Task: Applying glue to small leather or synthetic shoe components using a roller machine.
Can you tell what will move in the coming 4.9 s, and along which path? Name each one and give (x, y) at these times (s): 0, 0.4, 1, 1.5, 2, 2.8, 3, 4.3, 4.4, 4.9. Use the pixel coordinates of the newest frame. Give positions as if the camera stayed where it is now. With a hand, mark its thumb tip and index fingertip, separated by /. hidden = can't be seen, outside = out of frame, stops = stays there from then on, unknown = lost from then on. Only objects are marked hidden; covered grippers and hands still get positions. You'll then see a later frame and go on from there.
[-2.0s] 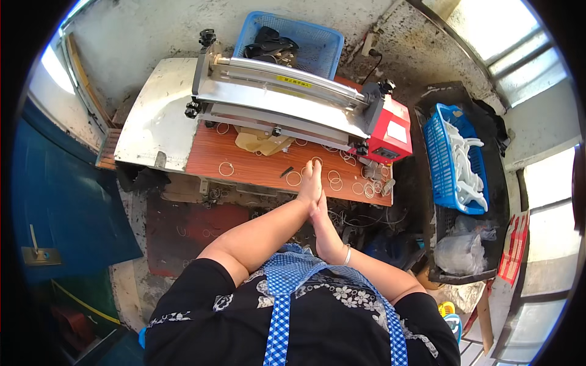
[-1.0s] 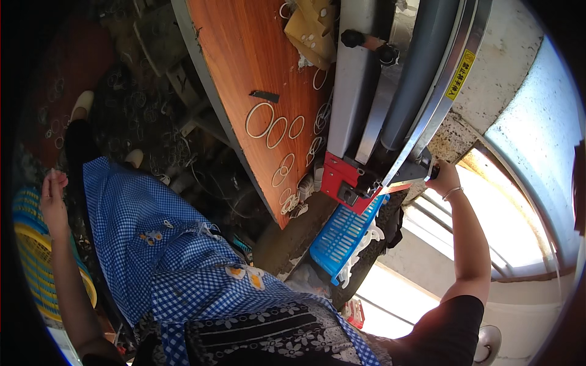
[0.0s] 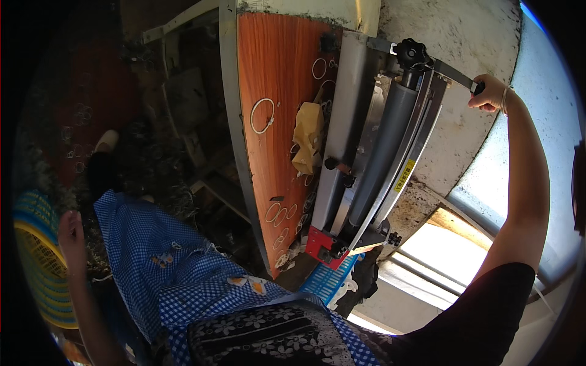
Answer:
stack of tan and grey strips: (296, 245) (296, 245) (296, 245) (296, 245) (296, 245) (296, 245) (296, 245) (305, 245) (309, 252) (391, 248)
black star knob: (479, 89) (477, 93) (471, 90) (472, 95) (474, 101) stops
rubber band: hidden hidden hidden hidden hidden hidden hidden hidden (301, 248) (382, 236)
left hand: (74, 218)/(71, 212) (86, 206)/(83, 199) (96, 201)/(94, 196) (168, 91)/(228, 91) (381, 203)/(368, 164) (352, 215)/(325, 191) (352, 214)/(323, 195) (377, 230)/(391, 224) (363, 240)/(372, 228) (379, 249)/(372, 239)
right hand: (474, 106)/(476, 94) (473, 99)/(479, 79) (472, 94)/(475, 84) (283, 285)/(332, 180) (389, 216)/(367, 166) (368, 227)/(357, 184) (359, 226)/(332, 188) (290, 240)/(300, 238) (297, 255)/(305, 251) (372, 244)/(384, 242)

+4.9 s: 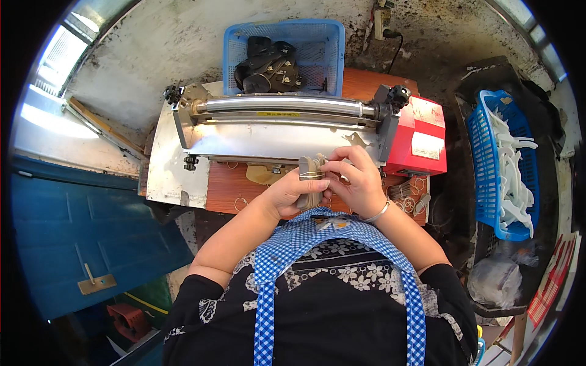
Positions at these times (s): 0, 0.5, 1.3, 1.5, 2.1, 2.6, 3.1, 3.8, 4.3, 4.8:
stack of tan and grey strips: (310, 181) (303, 206) (273, 156) (267, 150) (262, 148) (263, 148) (262, 146) (260, 143) (264, 142) (265, 142)
rubber band: (310, 174) (368, 120) hidden hidden hidden hidden hidden hidden hidden hidden
rounded strip: hidden hidden (297, 145) (314, 135) hidden hidden hidden hidden hidden hidden
rounded strip: hidden hidden hidden hidden hidden (306, 144) (319, 129) hidden hidden hidden
rounded strip: hidden hidden hidden hidden hidden hidden hidden (274, 136) (293, 135) (312, 96)
left hand: (326, 181)/(330, 172) (312, 224)/(318, 212) (298, 158)/(296, 150) (285, 150)/(284, 145) (281, 150)/(277, 143) (280, 151)/(280, 143) (280, 150)/(278, 142) stops
right hand: (330, 178)/(330, 166) (362, 123)/(366, 121) (307, 165)/(310, 165) (310, 154)/(312, 157) (306, 132)/(304, 138) (314, 150)/(322, 154) (314, 138)/(315, 138) (306, 149)/(310, 154) (302, 149)/(307, 155) (303, 145)/(304, 150)

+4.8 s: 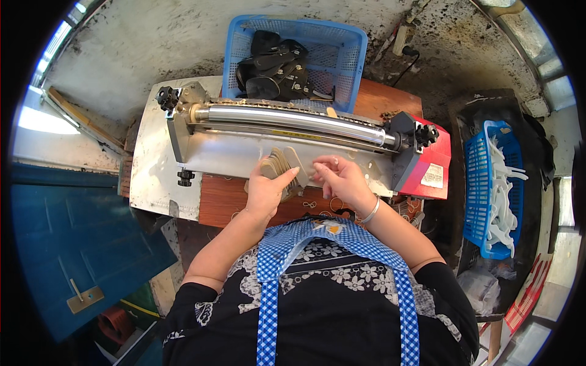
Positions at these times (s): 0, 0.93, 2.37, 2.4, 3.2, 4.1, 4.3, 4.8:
rounded strip: hidden hidden hidden hidden hidden (326, 144) (323, 108) hidden
rounded strip: hidden hidden hidden hidden hidden hidden (297, 158) (317, 165)
left hand: (295, 169)/(287, 157) (294, 171)/(287, 158) (293, 170)/(284, 158) (294, 170)/(285, 158) (284, 164)/(281, 156) (289, 165)/(286, 157) stops
right hand: (318, 167)/(317, 171) (315, 169)/(317, 178) (321, 155)/(319, 162) (319, 157)/(317, 163) (327, 170)/(331, 168) (329, 145)/(325, 148) (299, 176)/(301, 177) (319, 169)/(318, 174)

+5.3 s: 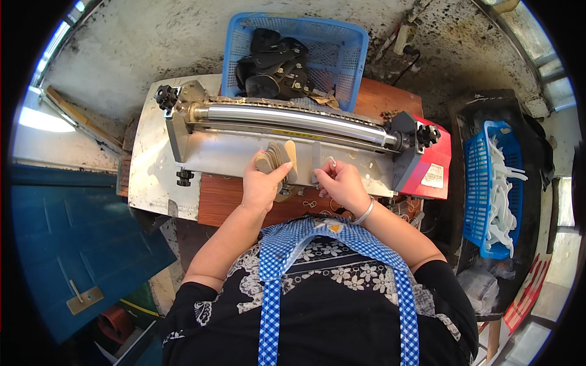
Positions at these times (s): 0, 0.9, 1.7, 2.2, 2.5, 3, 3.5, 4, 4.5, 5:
left hand: (289, 163)/(282, 153) (300, 168)/(296, 160) (297, 163)/(287, 152) (296, 165)/(287, 155) (299, 166)/(291, 155) (293, 162)/(282, 152) (287, 161)/(279, 151) (297, 165)/(289, 157) stops
right hand: (314, 173)/(316, 181) (309, 179)/(313, 182) (331, 143)/(327, 153) (320, 159)/(321, 164) (306, 183)/(309, 187) (309, 166)/(308, 173) (322, 172)/(329, 177) (305, 173)/(304, 173) (315, 174)/(315, 181) (320, 165)/(322, 173)

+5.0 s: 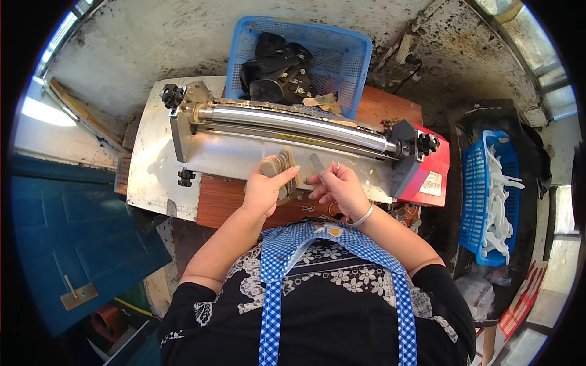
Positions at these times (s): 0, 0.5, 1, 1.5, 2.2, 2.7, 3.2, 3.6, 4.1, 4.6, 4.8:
rounded strip: hidden hidden hidden hidden (295, 155) (301, 160) (301, 162) (325, 148) hidden hidden hidden
rounded strip: hidden hidden hidden hidden hidden hidden hidden hidden hidden (308, 167) (325, 154)
right hand: (321, 170)/(323, 178) (304, 186)/(303, 186) (309, 176)/(313, 182) (318, 167)/(326, 163) (317, 171)/(317, 177) (310, 176)/(315, 181) (319, 163)/(317, 163) (330, 150)/(325, 160) (321, 163)/(322, 168) (309, 182)/(313, 187) (328, 153)/(325, 159)

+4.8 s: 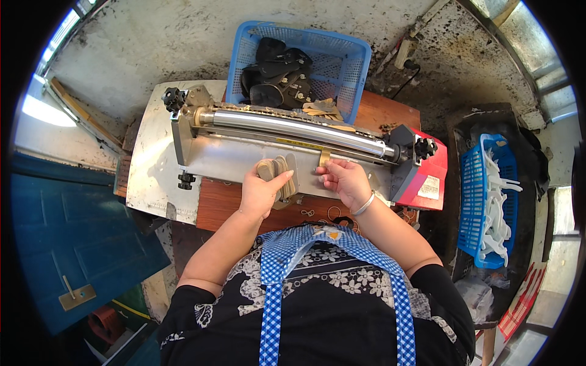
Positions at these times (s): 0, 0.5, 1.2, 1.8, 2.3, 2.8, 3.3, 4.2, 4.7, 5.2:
stack of tan and grey strips: (277, 174) (279, 175) (281, 176) (279, 177) (280, 176) (283, 178) (281, 176) (282, 178) (269, 183) (270, 174)
left hand: (291, 172)/(284, 163) (292, 171)/(284, 162) (295, 173)/(287, 164) (296, 174)/(291, 166) (295, 172)/(288, 163) (296, 173)/(289, 164) (295, 171)/(285, 161) (291, 171)/(283, 162) (279, 178)/(269, 167) (280, 169)/(273, 158)
right hand: (327, 158)/(324, 164) (323, 167)/(325, 172) (305, 183)/(305, 188) (306, 186)/(305, 186) (309, 186)/(316, 194) (304, 190)/(307, 192) (315, 165)/(312, 171) (334, 115)/(337, 115) (328, 123)/(325, 113) (314, 107)/(323, 105)

